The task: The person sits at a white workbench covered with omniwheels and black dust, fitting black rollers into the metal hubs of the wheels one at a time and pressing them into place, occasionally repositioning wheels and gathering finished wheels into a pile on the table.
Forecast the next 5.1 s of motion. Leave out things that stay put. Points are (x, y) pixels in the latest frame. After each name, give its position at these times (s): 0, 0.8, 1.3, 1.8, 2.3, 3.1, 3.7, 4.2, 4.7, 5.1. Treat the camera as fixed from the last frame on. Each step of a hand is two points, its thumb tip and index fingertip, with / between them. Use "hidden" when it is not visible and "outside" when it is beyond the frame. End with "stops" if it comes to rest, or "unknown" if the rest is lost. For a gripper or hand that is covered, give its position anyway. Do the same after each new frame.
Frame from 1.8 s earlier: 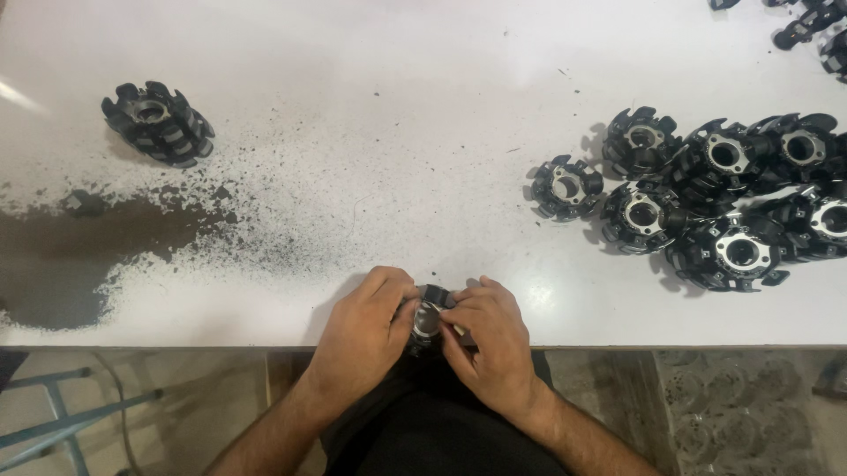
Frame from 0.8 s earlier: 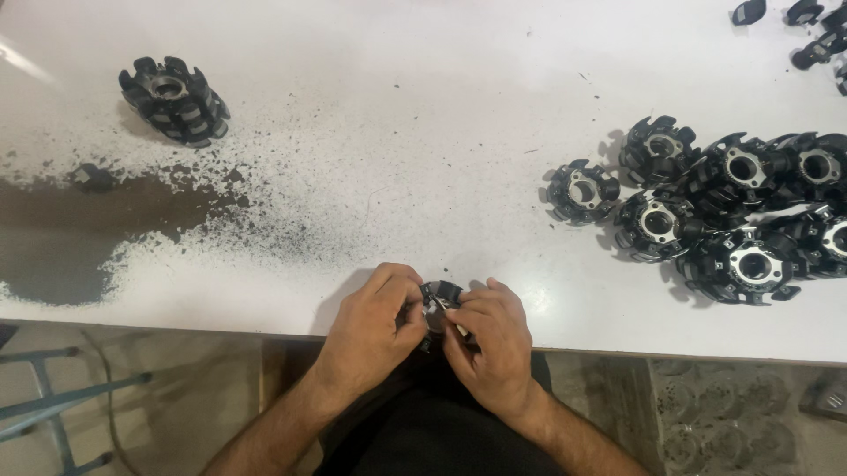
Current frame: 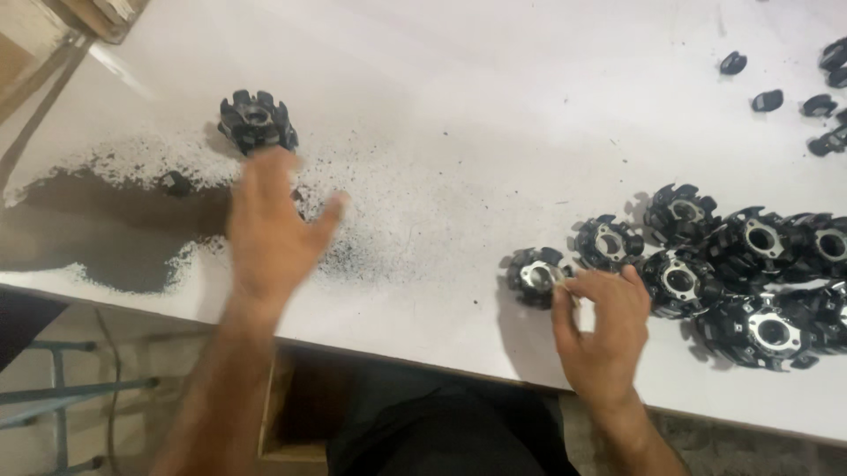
black wheel with metal hub: (537, 276) (562, 229) stops
black wheel with metal hub: (254, 116) (300, 192) (480, 334) (481, 335) (482, 335) (481, 333) (476, 334) (474, 333) (482, 340) (480, 340)
black wheel with metal hub: (263, 131) (309, 202) (304, 208) stops
black wheel with metal hub: (270, 141) (315, 212) (319, 218) stops
small blade with taped handle: (572, 291) (550, 336) (567, 353) (508, 358) (510, 355) (503, 348) (515, 344) (513, 344) (497, 344) (498, 349)
left hand: (345, 197)/(297, 165) (320, 219)/(303, 128) (510, 366)/(486, 281) (481, 340)/(479, 322) (482, 348)/(480, 335) (481, 336)/(475, 332) (472, 317)/(474, 301) (469, 319)/(473, 303) (470, 324)/(474, 311) (467, 329)/(469, 315)
right hand: (553, 290)/(562, 283) (551, 343)/(562, 331) (566, 360)/(578, 347) (501, 360)/(512, 345) (500, 354)/(509, 341) (499, 351)/(506, 338) (504, 336)/(512, 325) (498, 338)/(507, 325) (489, 354)/(498, 339) (489, 355)/(497, 338)

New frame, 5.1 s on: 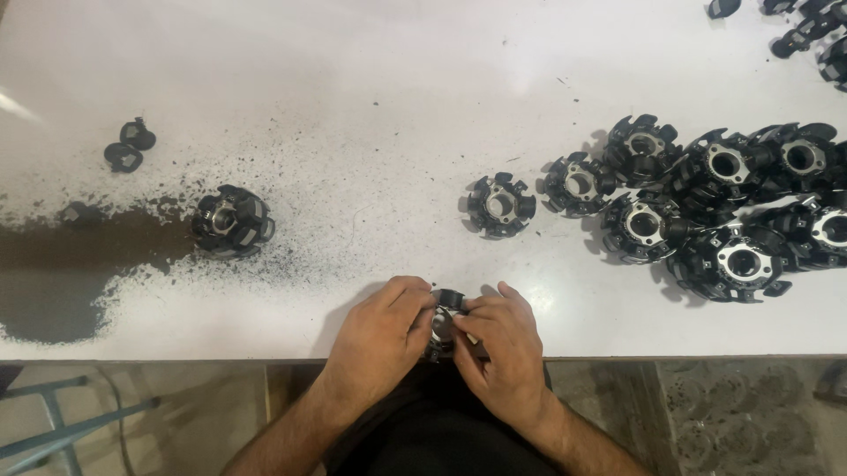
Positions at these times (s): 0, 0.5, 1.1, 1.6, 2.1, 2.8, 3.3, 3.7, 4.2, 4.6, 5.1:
black wheel with metal hub: (445, 324) (446, 328) (441, 329) (444, 327) (534, 237) (550, 235) stops
black wheel with metal hub: (228, 219) (228, 219) (228, 219) (228, 219) (231, 214) (448, 323) (450, 321) (449, 319) (451, 318) (452, 317) (448, 322)
small blade with taped handle: (464, 329) (465, 332) (466, 336) (465, 327) (552, 225) (548, 321) (483, 334) (479, 333) (483, 335) (478, 333) (490, 321)
left hand: (428, 316)/(428, 301) (425, 325)/(422, 312) (429, 327)/(424, 316) (434, 338)/(432, 325) (261, 242)/(226, 153) (470, 349)/(465, 311) (448, 322)/(442, 309) (454, 328)/(450, 314) (450, 318)/(441, 317) (449, 319)/(441, 316) (438, 308)/(435, 295)
right hand: (457, 336)/(460, 320) (459, 338)/(463, 327) (460, 341)/(464, 328) (465, 329)/(466, 323) (545, 227)/(552, 217) (541, 328)/(557, 316) (472, 336)/(479, 320) (467, 333)/(473, 318) (474, 336)/(476, 321) (468, 336)/(471, 322) (480, 315)/(485, 305)

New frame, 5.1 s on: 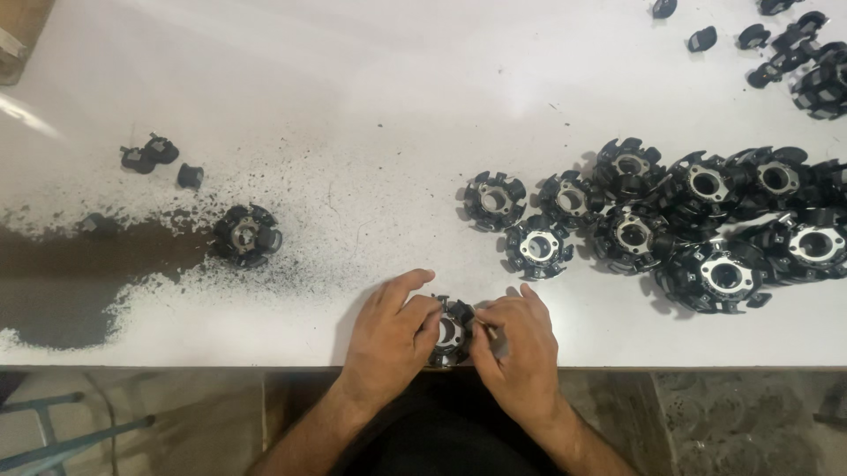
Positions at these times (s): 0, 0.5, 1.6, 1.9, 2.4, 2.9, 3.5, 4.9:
black wheel with metal hub: (446, 331) (452, 336) (447, 331) (491, 251) stops
black wheel with metal hub: (246, 235) (246, 235) (246, 235) (242, 235) (406, 325) (420, 329) (432, 329) (434, 329)
small blade with taped handle: (487, 331) (480, 340) (467, 337) (496, 331) (476, 308) (463, 326) (462, 340) (454, 342)
left hand: (437, 318)/(434, 305) (439, 322)/(438, 308) (426, 335)/(420, 328) (281, 243)/(210, 191) (444, 346)/(400, 307) (389, 332)/(380, 330) (431, 337)/(424, 319) (429, 330)/(422, 327)
right hand: (477, 325)/(481, 314) (469, 339)/(475, 327) (459, 335)/(463, 321) (487, 332)/(490, 321) (473, 315)/(478, 302) (455, 329)/(459, 316) (457, 343)/(463, 330) (446, 342)/(448, 329)

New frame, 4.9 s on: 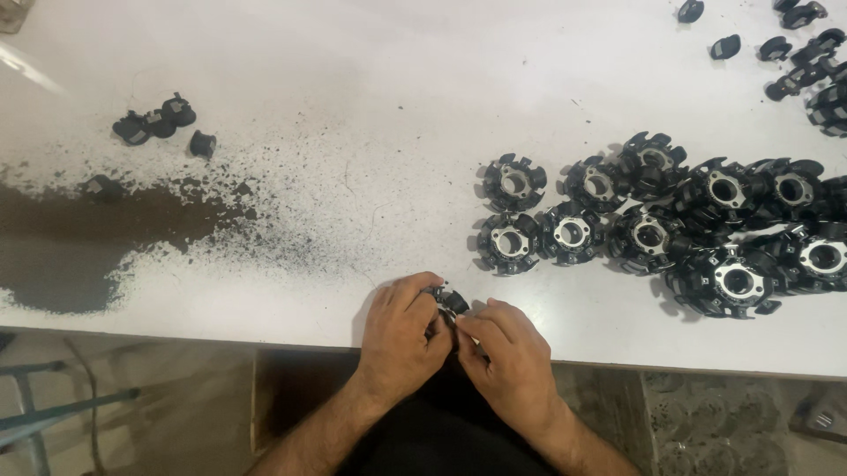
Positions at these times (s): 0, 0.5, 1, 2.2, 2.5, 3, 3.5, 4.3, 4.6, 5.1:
black wheel with metal hub: (572, 233) (572, 233) (572, 233) (572, 233) (572, 233) (572, 233) (572, 233) (617, 187) (597, 175) (608, 165)
black wheel with metal hub: (510, 242) (510, 242) (510, 242) (510, 242) (510, 242) (510, 242) (510, 242) (505, 253) (527, 186) (523, 195)
black wheel with metal hub: (447, 316) (440, 321) (435, 320) (446, 324) (444, 326) (441, 326) (447, 327) (500, 241) (522, 174) (517, 186)
black wheel with metal hub: (597, 184) (597, 184) (597, 184) (597, 184) (597, 184) (597, 184) (597, 184) (611, 198) (589, 185) (600, 177)
small blade with taped handle: (466, 331) (478, 322) (478, 321) (467, 331) (469, 334) (457, 332) (509, 317) (537, 308) stops
left hand: (439, 317)/(433, 314) (431, 307)/(430, 289) (423, 299)/(423, 287) (429, 319)/(429, 307) (423, 327)/(427, 314) (423, 330)/(425, 319) (416, 314)/(390, 275) (511, 286)/(512, 210) (530, 210)/(535, 141) (527, 221)/(530, 158)
right hand: (457, 330)/(462, 318) (469, 314)/(476, 305) (467, 317)/(473, 307) (456, 335)/(463, 323) (458, 335)/(463, 323) (444, 338)/(448, 328) (503, 324)/(515, 316) (575, 238)/(596, 212) (565, 213)/(590, 180) (575, 195)/(585, 155)

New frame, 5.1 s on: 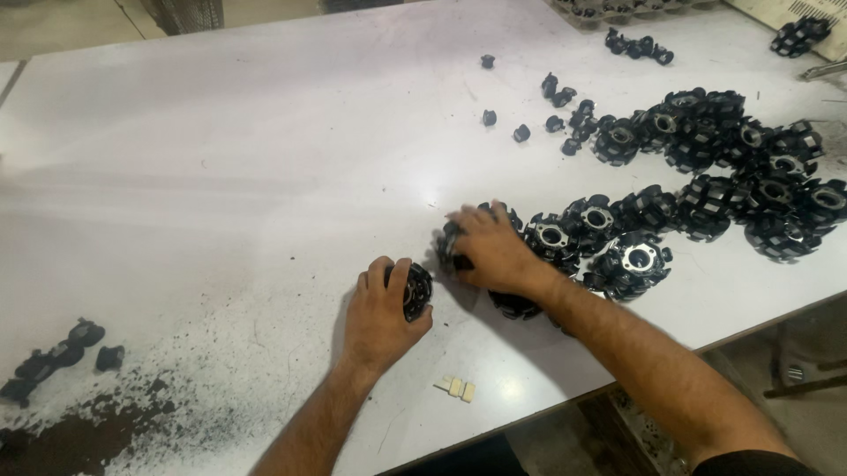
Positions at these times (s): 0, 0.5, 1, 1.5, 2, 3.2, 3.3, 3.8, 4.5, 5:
black wheel with metal hub: (463, 249) (454, 249) (503, 210) (486, 216) (490, 204) (501, 215) (507, 222) (539, 206) stops
black wheel with metal hub: (404, 288) (402, 291) (401, 293) (464, 264) (464, 264) (464, 264) (464, 264) (469, 258) (484, 267) (481, 270)
black wheel with metal hub: (462, 259) (453, 260) (500, 222) hidden hidden hidden hidden hidden hidden hidden
short stack of black wheels: (500, 222) (500, 222) (500, 222) (500, 222) (507, 225) (506, 231) (511, 240) (532, 236) stops
tall stack of black wheels: (705, 206) (705, 206) (705, 206) (705, 206) (705, 206) (705, 206) (705, 206) (705, 206) (732, 186) (753, 141)
left hand: (425, 313)/(405, 264) (423, 316)/(404, 266) (423, 318)/(402, 264) (503, 230)/(459, 191) (527, 208)/(478, 191) (507, 255)/(501, 211) (512, 263)/(501, 221) (492, 309)/(474, 215) (481, 268)/(472, 232) (472, 264)/(478, 243)
right hand: (455, 277)/(450, 244) (445, 282)/(443, 255) (487, 247)/(495, 215) (512, 311)/(524, 279) (508, 316)/(524, 289) (520, 320)/(533, 293) (535, 325)/(546, 296) (633, 294)/(633, 258) (698, 179)/(735, 126) (723, 170)/(696, 156)

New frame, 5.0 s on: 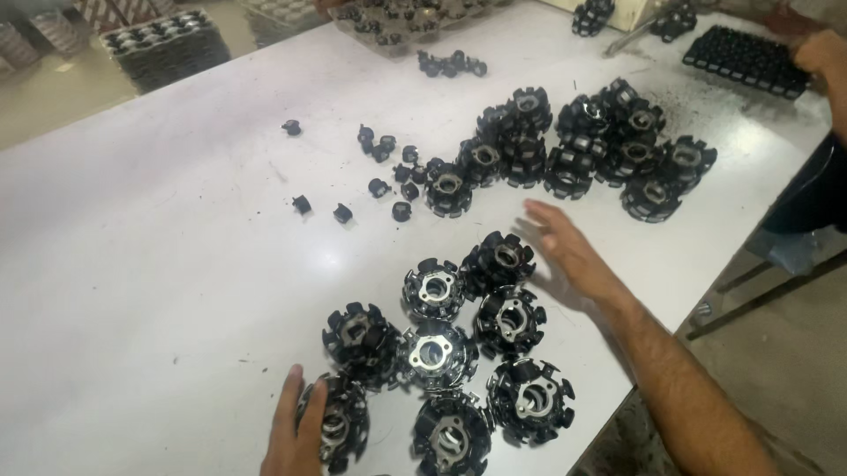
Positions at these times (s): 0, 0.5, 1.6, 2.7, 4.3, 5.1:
black wheel with metal hub: (330, 423) (438, 355) (438, 355) (438, 355) hidden hidden
pile of black wheels: (569, 148) (569, 148) (569, 148) (538, 104) hidden hidden
left hand: (324, 408)/(327, 372) (339, 242)/(404, 248) (451, 174)/(521, 193) (476, 135)/(463, 121) outside outside
right hand: (542, 230)/(523, 197) (566, 239)/(539, 225) (652, 361)/(729, 347) (659, 61)/(641, 77) outside outside

